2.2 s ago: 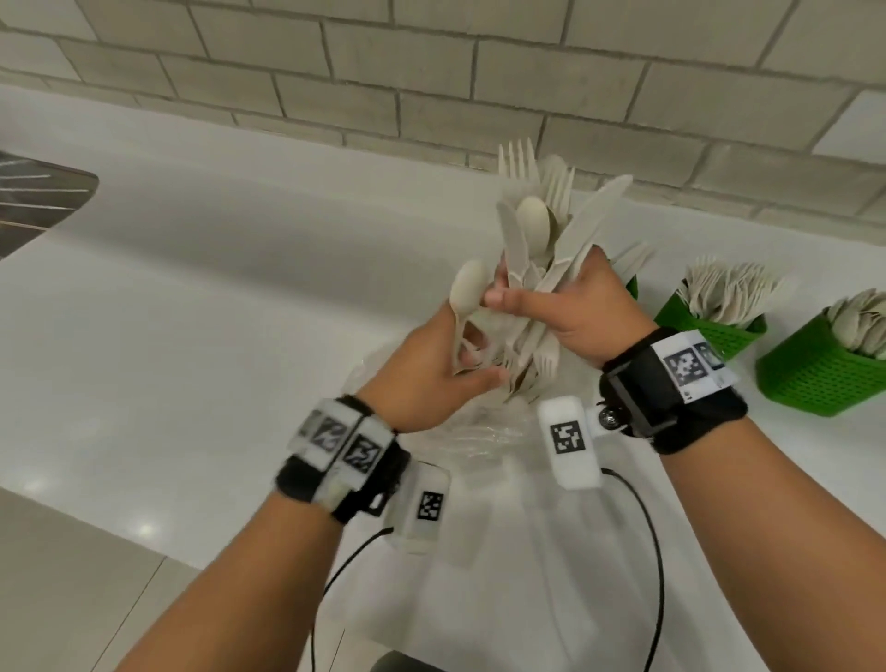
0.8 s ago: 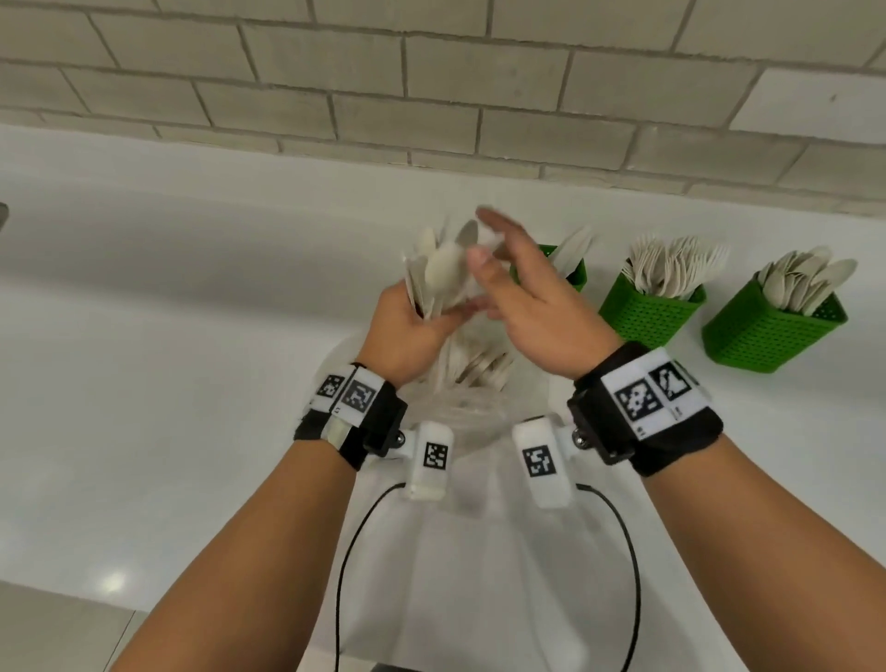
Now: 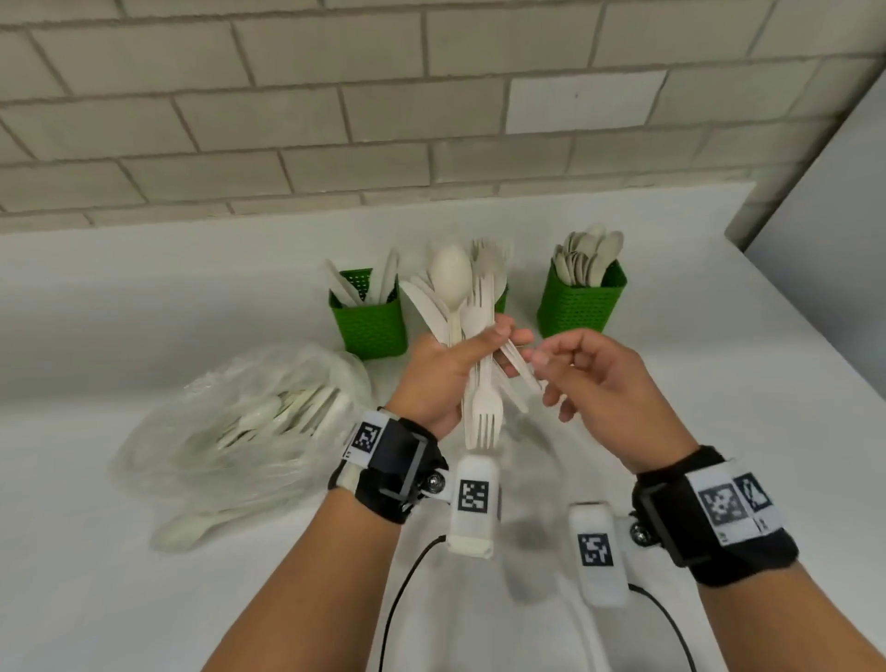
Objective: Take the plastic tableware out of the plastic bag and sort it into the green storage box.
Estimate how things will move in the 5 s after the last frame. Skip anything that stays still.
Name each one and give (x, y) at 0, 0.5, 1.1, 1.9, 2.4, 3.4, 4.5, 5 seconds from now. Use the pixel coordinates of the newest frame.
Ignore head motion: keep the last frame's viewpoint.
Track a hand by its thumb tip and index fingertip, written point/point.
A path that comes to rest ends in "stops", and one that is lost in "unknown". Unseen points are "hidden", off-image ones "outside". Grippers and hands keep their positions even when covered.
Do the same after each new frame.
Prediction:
bunch of white plastic cutlery: (468, 339) (473, 373) (457, 379) (460, 381) (447, 378) (455, 376) (454, 367) (468, 367)
bunch of white plastic forks and spoons: hidden hidden (564, 331) (531, 323) (499, 369) (538, 335) (542, 319) (546, 328)
left hand: (510, 332)/(514, 328) (500, 376)/(505, 370) (483, 372)/(493, 369) (490, 375)/(504, 374) (477, 382)/(481, 372) (487, 375)/(503, 374) (473, 351)/(478, 379) (497, 373)/(498, 394)
right hand: (532, 362)/(536, 358) (540, 385)/(526, 387) (556, 306)/(539, 327) (478, 346)/(492, 370) (480, 395)/(476, 354) (496, 319)/(500, 350) (492, 321)/(505, 331) (486, 329)/(489, 341)

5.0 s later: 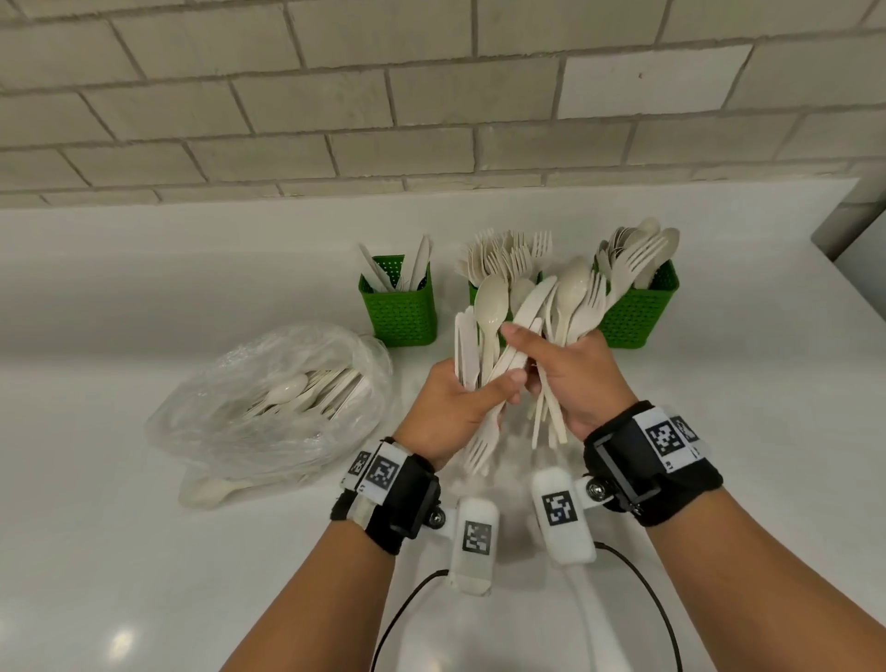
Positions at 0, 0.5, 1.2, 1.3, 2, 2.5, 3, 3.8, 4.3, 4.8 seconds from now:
bunch of white plastic cutlery: (487, 363) (462, 375) (444, 367) (448, 368) (476, 377) (450, 371) (454, 349) (456, 342) (457, 342) (553, 338)
bunch of white plastic forks and spoons: (574, 330) (571, 315) (561, 351) (563, 342) (545, 327) (589, 313) (527, 344) (552, 341) (529, 341) hidden
left hand: (517, 372)/(516, 395) (501, 380)/(494, 403) (469, 361)/(487, 347) (478, 367)/(497, 352) (505, 377)/(526, 386) (454, 323)/(478, 354) (459, 329)/(480, 310) (457, 322)/(477, 315) (473, 321)/(474, 340) (418, 304)/(436, 310)
right hand: (509, 325)/(512, 338) (516, 359)/(525, 331) (509, 364)/(514, 368) (501, 353)/(505, 355) (496, 331)/(499, 342) (544, 316)/(530, 301) (477, 385)/(477, 355) (492, 364)/(493, 358) (473, 366)/(473, 350) (501, 352)/(496, 343)

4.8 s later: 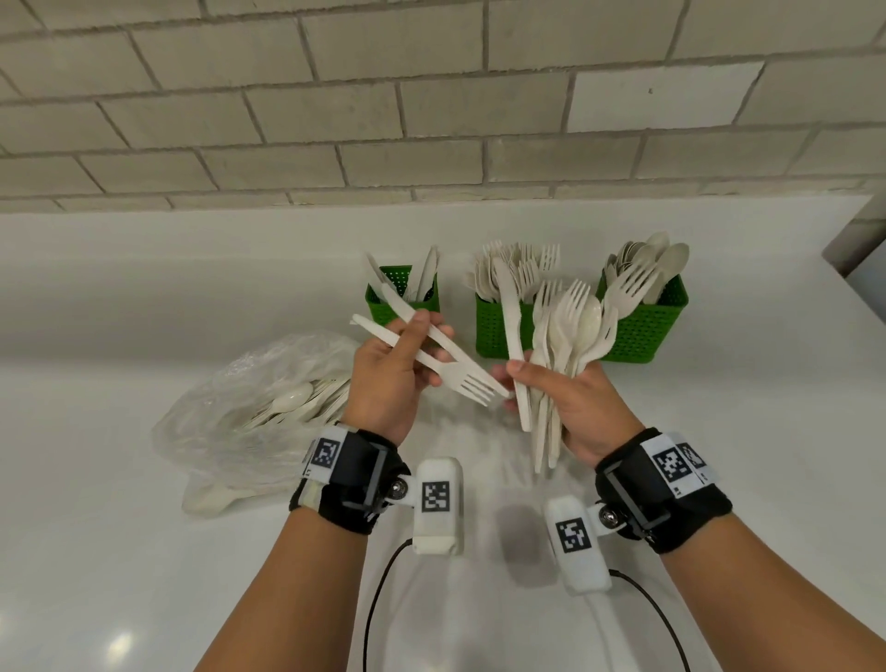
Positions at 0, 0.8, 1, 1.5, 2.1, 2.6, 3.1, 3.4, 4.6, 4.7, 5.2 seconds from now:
bunch of white plastic cutlery: (561, 353) (584, 337) (580, 328) (506, 371) (492, 385) (471, 368) (480, 370) (489, 346) (446, 371) (449, 369) (442, 366)
white plastic spoon: hidden hidden hidden hidden hidden hidden hidden hidden (513, 317) (513, 315) (693, 245)
left hand: (425, 317)/(443, 323) (384, 311)/(403, 310) (421, 301)/(450, 313) (550, 407)/(523, 358) (530, 407)/(503, 363) (499, 372)/(502, 382) (517, 382)/(510, 364) (486, 378)/(472, 346) (501, 381)/(487, 350) (496, 381)/(488, 370) (500, 371)/(470, 385)
right hand: (507, 366)/(503, 357) (527, 362)/(540, 365) (530, 359)/(546, 342) (460, 405)/(461, 372) (476, 429)/(465, 392) (481, 440)/(496, 431) (530, 316)/(520, 313) (470, 334)/(494, 309) (474, 334)/(502, 364) (495, 315)/(507, 361) (671, 248)/(684, 242)

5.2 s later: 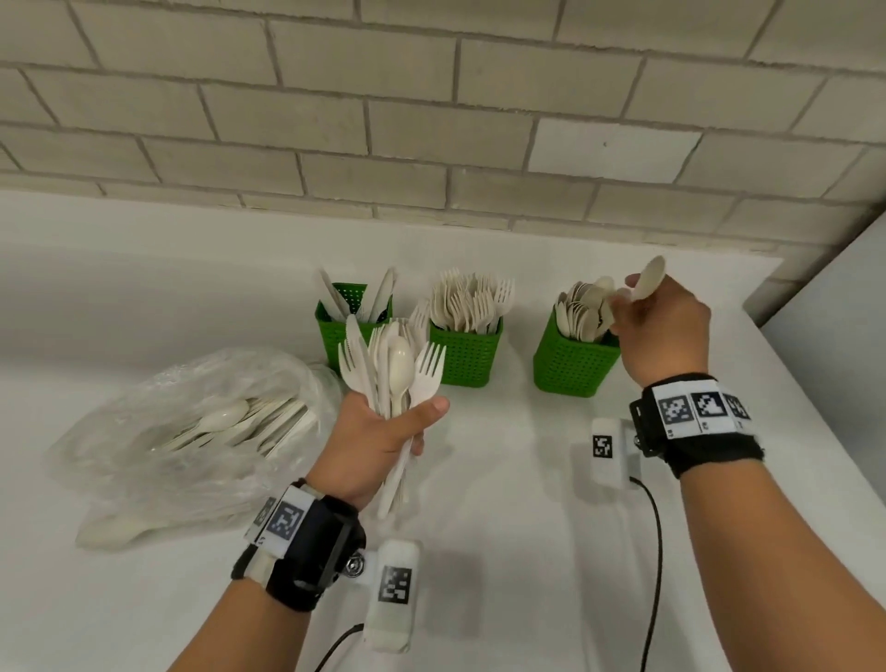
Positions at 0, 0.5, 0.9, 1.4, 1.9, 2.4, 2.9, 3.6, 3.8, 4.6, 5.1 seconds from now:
bunch of white plastic cutlery: (390, 395) (415, 383) (399, 394) (365, 400) (360, 393) (381, 382) (388, 376) (401, 366) (406, 366) (398, 361) (413, 362)
white plastic fork: (415, 409) (441, 396) (428, 393) (519, 269) (484, 330) (520, 286) hidden hidden hidden hidden hidden
white plastic knives: hidden hidden hidden hidden hidden hidden hidden (415, 367) (427, 355) (473, 269) (398, 340)
left hand: (449, 404)/(418, 416) (463, 389)/(458, 373) (445, 384)/(457, 406) (399, 389)/(411, 396) (394, 384)/(405, 386) (425, 370)/(429, 381) (440, 374)/(435, 389) (438, 391)/(417, 340) (430, 392)/(415, 343) (436, 367)/(430, 379) (440, 397)/(436, 370)
right hand: (618, 293)/(629, 287) (441, 358)/(459, 379) (442, 342)/(443, 307) (554, 241)/(556, 239) (500, 308)/(514, 278) (535, 243)/(539, 209) (449, 290)/(447, 288) (413, 360)/(407, 341) (429, 342)/(427, 317) (436, 305)/(449, 322) (398, 394)/(409, 362)

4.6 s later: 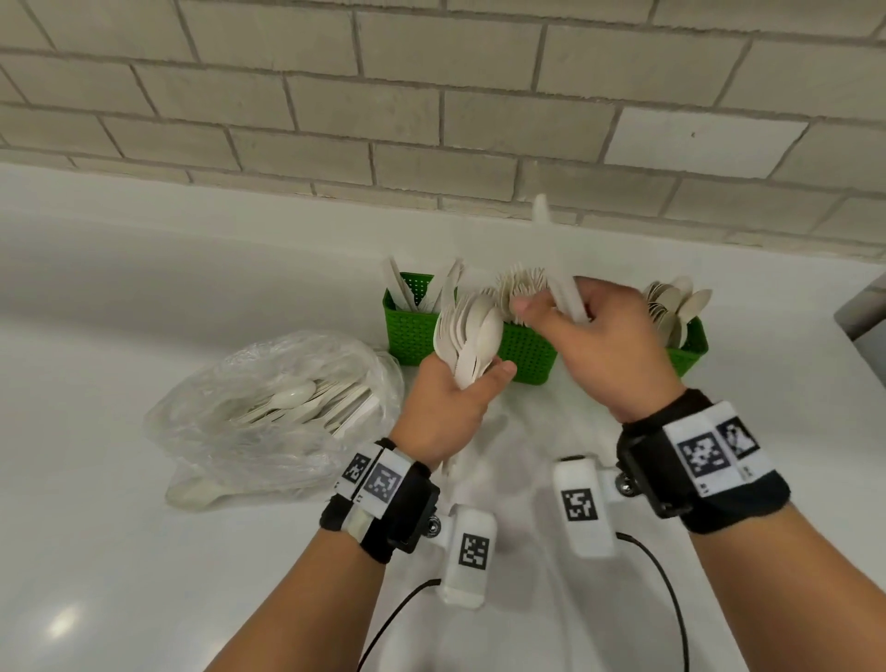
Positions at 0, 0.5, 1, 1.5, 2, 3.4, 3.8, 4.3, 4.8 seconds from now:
bunch of white plastic cutlery: (467, 353) (481, 354) (486, 381) (494, 390) (505, 397) (338, 358) (268, 326) (378, 333) (342, 340)
white plastic knives: (556, 263) (472, 332) (491, 356) (522, 342) (544, 332) (587, 154) (427, 258) hidden hidden
white plastic knife: hidden hidden hidden hidden hidden (303, 340) (233, 300) (366, 299) (451, 193)
left hand: (505, 362)/(499, 373) (507, 392)/(504, 365) (516, 420)/(507, 396) (535, 427)/(506, 374) (539, 431)/(504, 390) (366, 349)/(369, 388) (298, 317)/(299, 373) (408, 337)/(407, 350) (368, 340)/(366, 387)
right hand: (515, 298)/(527, 317) (469, 386)/(481, 355) (501, 391)/(509, 390) (519, 388)/(524, 378) (547, 385)/(553, 383) (506, 148)/(519, 193) (408, 228)/(424, 211) (353, 275)/(361, 274) (498, 127)/(485, 126)

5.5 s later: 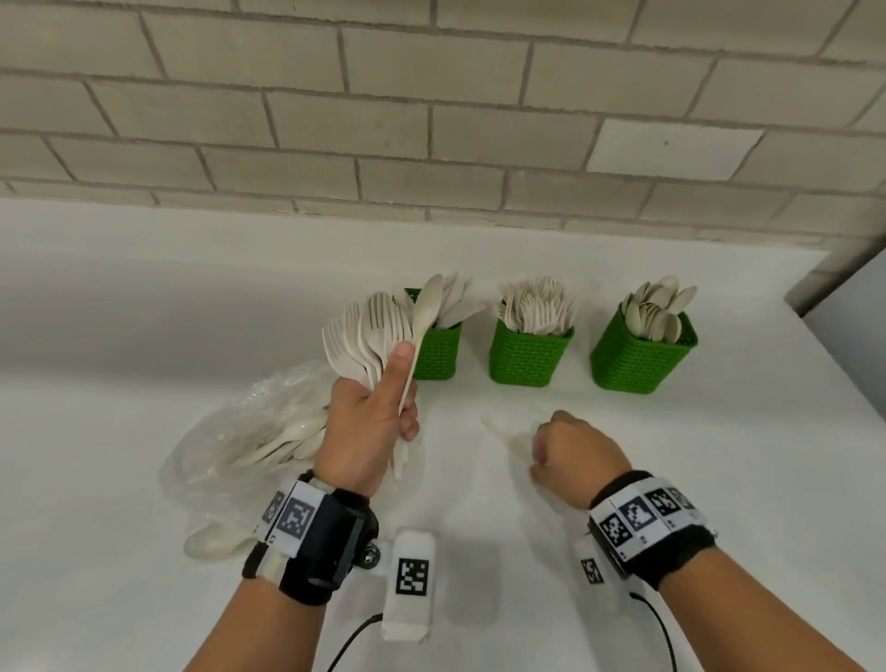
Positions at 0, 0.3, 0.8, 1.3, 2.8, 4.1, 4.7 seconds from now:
bunch of white plastic cutlery: (377, 358) (431, 365) (570, 404) (614, 389) (601, 372) (688, 320) (608, 328)
white plastic spoon: (519, 446) (563, 475) (641, 489) (746, 440) (710, 370) hidden hidden
white plastic fork: hidden hidden hidden hidden (675, 351) (740, 288) (823, 227)
left hand: (408, 345)/(407, 398) (465, 358)/(466, 402) (602, 397)/(596, 429) (645, 384)/(638, 423) (650, 385)/(660, 374) (730, 317)/(728, 343) (642, 315)/(633, 349)
right hand: (536, 467)/(541, 456) (590, 469)/(578, 447) (656, 500)/(654, 488) (749, 470)/(730, 421) (713, 326)/(684, 319) (741, 250)/(731, 264) (871, 225)/(841, 205)

